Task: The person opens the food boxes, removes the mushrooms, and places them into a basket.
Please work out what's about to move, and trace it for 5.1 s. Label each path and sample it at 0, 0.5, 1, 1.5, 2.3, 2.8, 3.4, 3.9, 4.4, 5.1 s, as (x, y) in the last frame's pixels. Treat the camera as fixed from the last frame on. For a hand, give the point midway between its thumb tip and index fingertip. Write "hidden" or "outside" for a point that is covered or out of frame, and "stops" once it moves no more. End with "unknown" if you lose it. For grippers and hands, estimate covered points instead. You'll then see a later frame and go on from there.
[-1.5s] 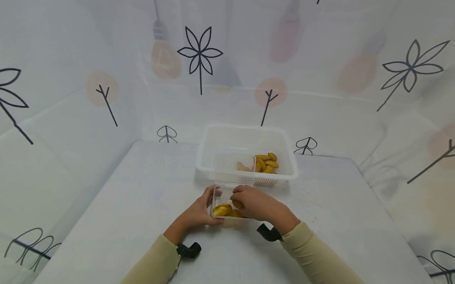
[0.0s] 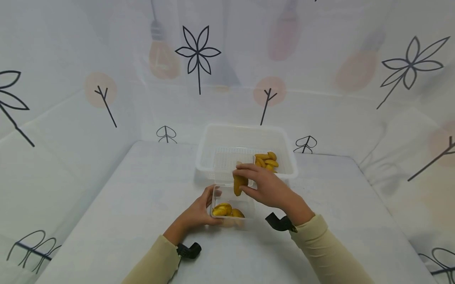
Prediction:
yellow mushroom: (240, 184) (239, 171) (240, 158) (246, 146) (253, 137) (255, 136) (254, 138) (255, 142) (253, 144) (252, 148)
right hand: (243, 183) (246, 169) (250, 155) (258, 142) (267, 132) (268, 130) (265, 131) (263, 134) (261, 136) (259, 141)

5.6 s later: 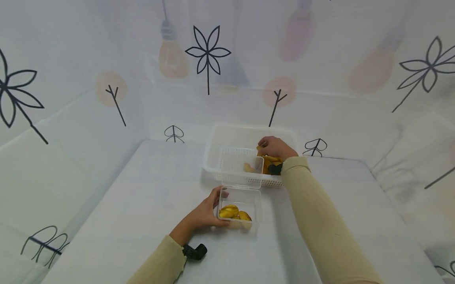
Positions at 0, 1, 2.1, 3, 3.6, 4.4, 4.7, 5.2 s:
yellow mushroom: (260, 153) (254, 160) stops
right hand: (265, 149) (269, 149) (274, 153) (269, 167) (260, 179) (243, 200) (236, 207) (232, 216)

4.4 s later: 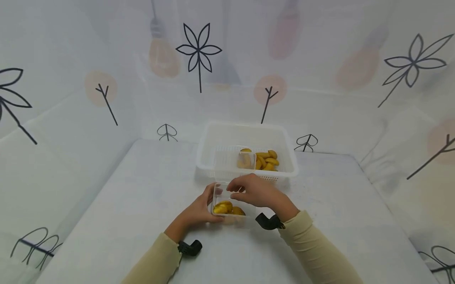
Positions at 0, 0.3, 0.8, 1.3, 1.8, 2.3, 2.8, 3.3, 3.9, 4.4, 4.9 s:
yellow mushroom: (223, 207) (223, 207) (223, 207) (220, 208) (222, 206) (225, 197) (228, 188) (233, 178) (238, 167) (246, 153) (252, 142)
right hand: (235, 195) (229, 203) (225, 212) (223, 214) (224, 205) (229, 194) (235, 183) (240, 173) (249, 161) (259, 146) (267, 134)

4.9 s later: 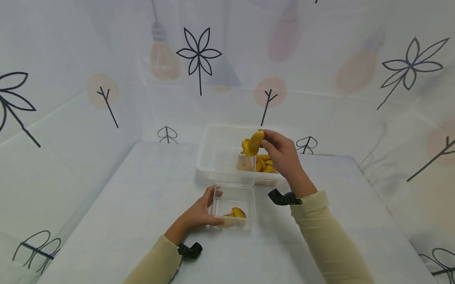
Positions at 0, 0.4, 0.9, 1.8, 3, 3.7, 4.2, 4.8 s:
yellow mushroom: (252, 144) (257, 138) (258, 137) (261, 139) (252, 151) stops
right hand: (267, 136) (272, 130) (271, 130) (272, 130) (269, 139) (269, 144) (270, 146) (269, 153)

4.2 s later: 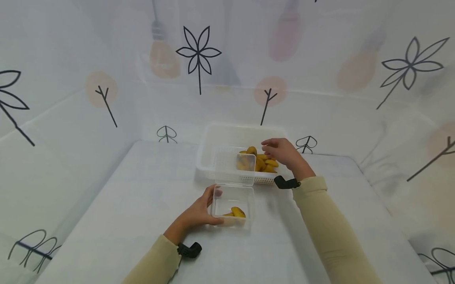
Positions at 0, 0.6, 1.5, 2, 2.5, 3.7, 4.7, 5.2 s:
yellow mushroom: (236, 213) (236, 213) (236, 213) (236, 213) (236, 213) (236, 213) (233, 209) (232, 205)
right hand: (269, 146) (268, 153) (258, 177) (249, 189) (241, 202) (239, 213) (239, 211) (241, 203)

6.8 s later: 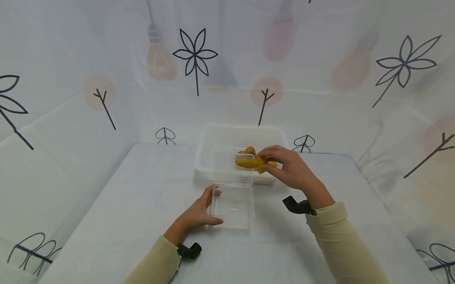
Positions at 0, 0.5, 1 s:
yellow mushroom: (252, 163) (259, 153) (262, 152)
right hand: (267, 163) (274, 155) (278, 153)

